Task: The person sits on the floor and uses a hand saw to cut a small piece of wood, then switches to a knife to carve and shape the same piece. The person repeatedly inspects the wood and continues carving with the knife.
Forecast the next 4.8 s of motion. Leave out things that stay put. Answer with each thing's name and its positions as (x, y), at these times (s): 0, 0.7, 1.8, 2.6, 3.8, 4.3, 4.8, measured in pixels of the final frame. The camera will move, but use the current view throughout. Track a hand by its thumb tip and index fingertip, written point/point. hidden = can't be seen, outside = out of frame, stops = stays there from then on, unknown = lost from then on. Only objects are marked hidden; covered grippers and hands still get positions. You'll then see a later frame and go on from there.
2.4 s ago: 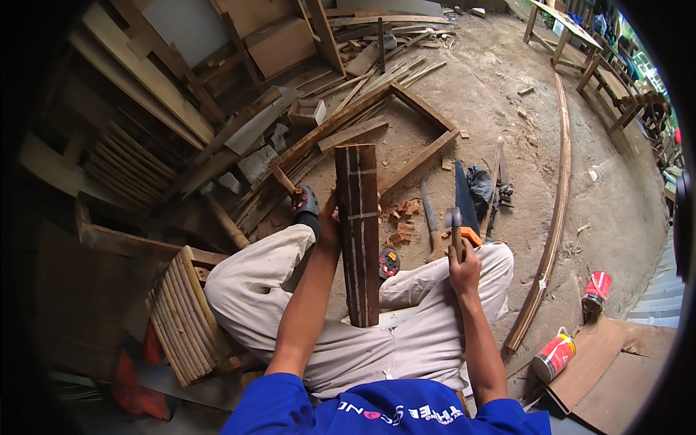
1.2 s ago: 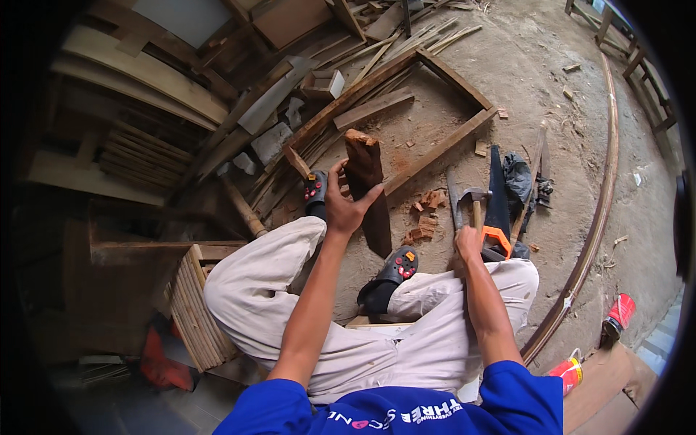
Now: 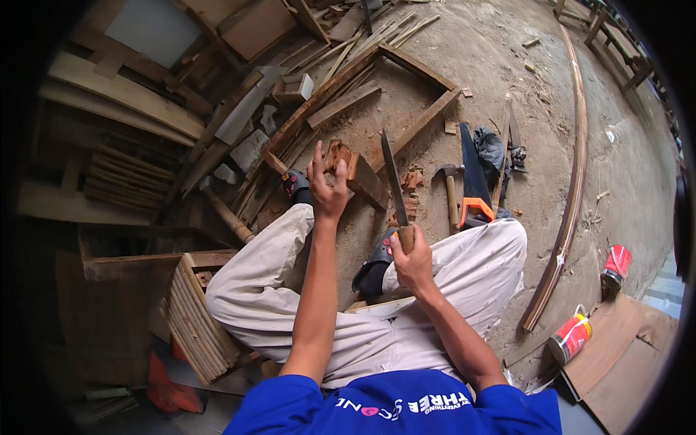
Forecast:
dark wooden plank with notched end: (359, 177) (361, 179) (355, 186) (351, 186) (356, 191) (354, 192) (352, 196)
long knife with wooden handle: (397, 196) (367, 174) (353, 191) (347, 191) (351, 177) (341, 192) (339, 204)
left hand: (340, 161)/(323, 145) (341, 163)/(337, 157) (329, 175)/(329, 173) (326, 180)/(324, 180) (325, 185)/(325, 185) (319, 191)/(319, 190) (315, 196)/(314, 195)
right hand: (394, 239)/(406, 226) (379, 242)/(389, 219) (371, 244)/(379, 221) (368, 247)/(374, 224) (374, 245)/(380, 222) (368, 251)/(372, 229) (366, 257)/(369, 235)

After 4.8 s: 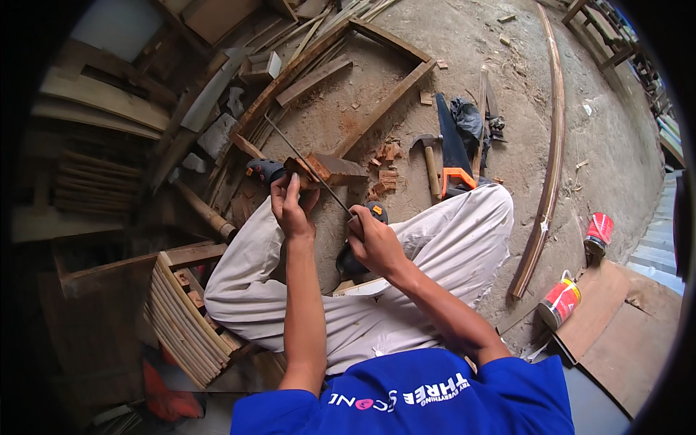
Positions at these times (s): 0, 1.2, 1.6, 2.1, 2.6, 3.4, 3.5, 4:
dark wooden plank with notched end: (332, 171) (332, 171) (331, 172) (329, 182) (331, 184) (334, 194) stops
long knife with wooden handle: (320, 179) (321, 183) (330, 196) (307, 178) (328, 204) (308, 198) stops
left hand: (292, 174)/(291, 173) (291, 179)/(290, 177) (288, 179)/(287, 178) (291, 198)/(288, 193) (303, 207)/(297, 199) (305, 216)/(298, 206) (307, 217)/(300, 207) (308, 223)/(300, 212)
right hand: (352, 234)/(353, 210) (359, 245)/(362, 224) (364, 246)/(368, 227) (348, 258)/(355, 231) (361, 256)/(365, 235) (358, 259)/(360, 234) (358, 260)/(360, 233) (358, 254)/(360, 230)

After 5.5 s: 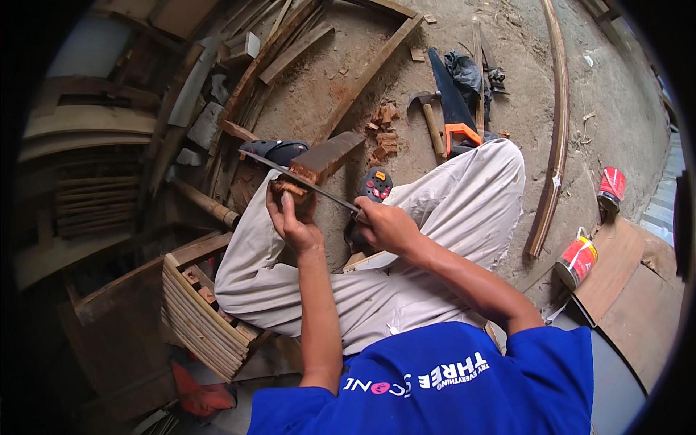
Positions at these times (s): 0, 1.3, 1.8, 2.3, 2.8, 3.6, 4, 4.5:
dark wooden plank with notched end: (320, 161) (333, 171) (331, 172) (325, 168) (321, 157) (308, 158) (312, 157) (317, 164)
long knife with wooden handle: (310, 186) (293, 198) (315, 192) (294, 207) (391, 172) (354, 179) (328, 176) (373, 159)
left hand: (285, 196)/(271, 184) (307, 214)/(294, 200) (306, 215)/(292, 200) (293, 210)/(281, 194) (293, 182)/(279, 170) (304, 164)/(286, 153) (305, 177)/(285, 164) (313, 181)/(295, 166)
right hand: (359, 227)/(357, 203) (362, 233)/(359, 213) (366, 239)/(364, 220) (362, 245)/(364, 229) (388, 188)/(393, 179) (381, 216)/(390, 230) (352, 189)/(358, 215) (388, 190)/(396, 206)

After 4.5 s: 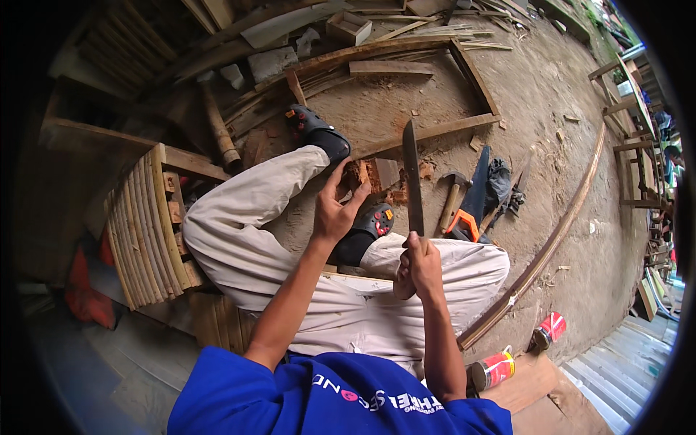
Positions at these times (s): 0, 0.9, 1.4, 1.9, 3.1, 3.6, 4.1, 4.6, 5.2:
dark wooden plank with notched end: (375, 174) (374, 170) (371, 167) (366, 163) (345, 166) (350, 174) (382, 228) (394, 168) (284, 90)
long knife with wooden handle: (414, 201) (362, 186) (388, 187) (375, 185) (422, 215) (411, 210) (408, 195) (362, 195) (362, 195)
left hand: (365, 185)/(353, 161) (340, 174)/(338, 160) (351, 166)/(344, 152) (344, 154)/(340, 142) (294, 162)/(293, 154) (311, 122)/(307, 109) (378, 239)/(388, 213) (272, 190)/(272, 160) (128, 191)/(135, 185)
right hand: (411, 233)/(405, 248) (364, 223)/(368, 236) (389, 225)/(386, 237) (377, 222)/(374, 233) (411, 218)/(407, 225) (398, 215)/(417, 216) (359, 239)/(387, 203) (385, 181)/(407, 162) (337, 72)/(336, 79)

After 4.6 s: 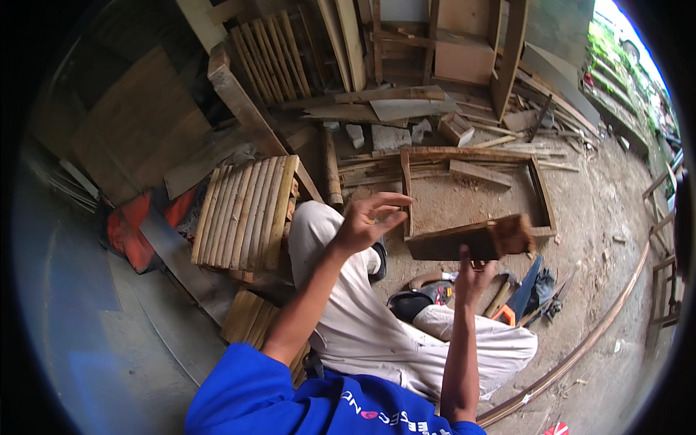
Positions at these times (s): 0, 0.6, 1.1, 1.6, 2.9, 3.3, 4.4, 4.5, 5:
dark wooden plank with notched end: (472, 240) (411, 163) (436, 228) (428, 236) (435, 181) (334, 114) (461, 71) (443, 67) (396, 60)
left hand: (402, 218)/(407, 200) (270, 170)/(275, 170) (328, 168)/(330, 174) (365, 170)/(364, 178) (195, 70)/(197, 80) (204, 78)/(210, 82) (241, 81)/(239, 107) stops
right hand: (464, 247)/(481, 239) (453, 163)/(448, 168) (460, 233)/(452, 235) (451, 240)/(445, 245) (474, 194)/(463, 195) (378, 109)/(368, 119) (521, 45)/(508, 70) (506, 35)/(495, 63) (439, 20)/(435, 61)

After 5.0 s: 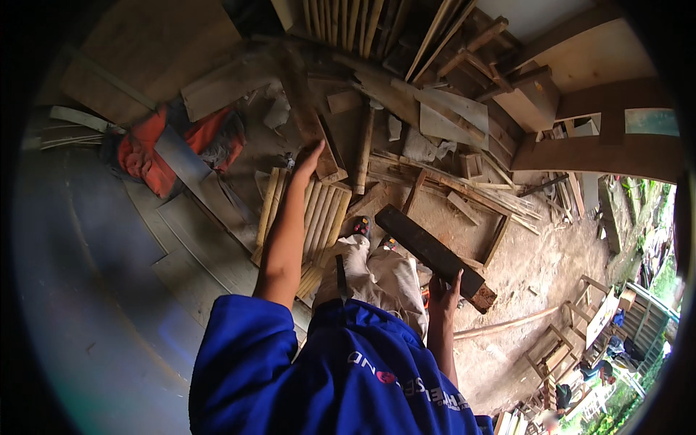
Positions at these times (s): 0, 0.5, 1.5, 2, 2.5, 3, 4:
dark wooden plank with notched end: (435, 257) (440, 200) (386, 155) (385, 151) (380, 157) (381, 151) (384, 147)
wooden frame with thick beams: (304, 114) (305, 115) (261, 147) (265, 151) (284, 151) (301, 155) (318, 135)
left hand: (324, 139)/(316, 144) (317, 163)/(311, 167) (281, 169)/(277, 176) (289, 163)/(279, 176) (302, 177)/(298, 182) (315, 194)/(309, 198) (320, 182)/(310, 169)
right hand: (464, 272)/(450, 265) (471, 215)/(459, 210) (418, 149)/(404, 157) (410, 143)/(404, 146) (414, 143)/(398, 146) (415, 136)/(400, 137) (417, 132)/(404, 133)

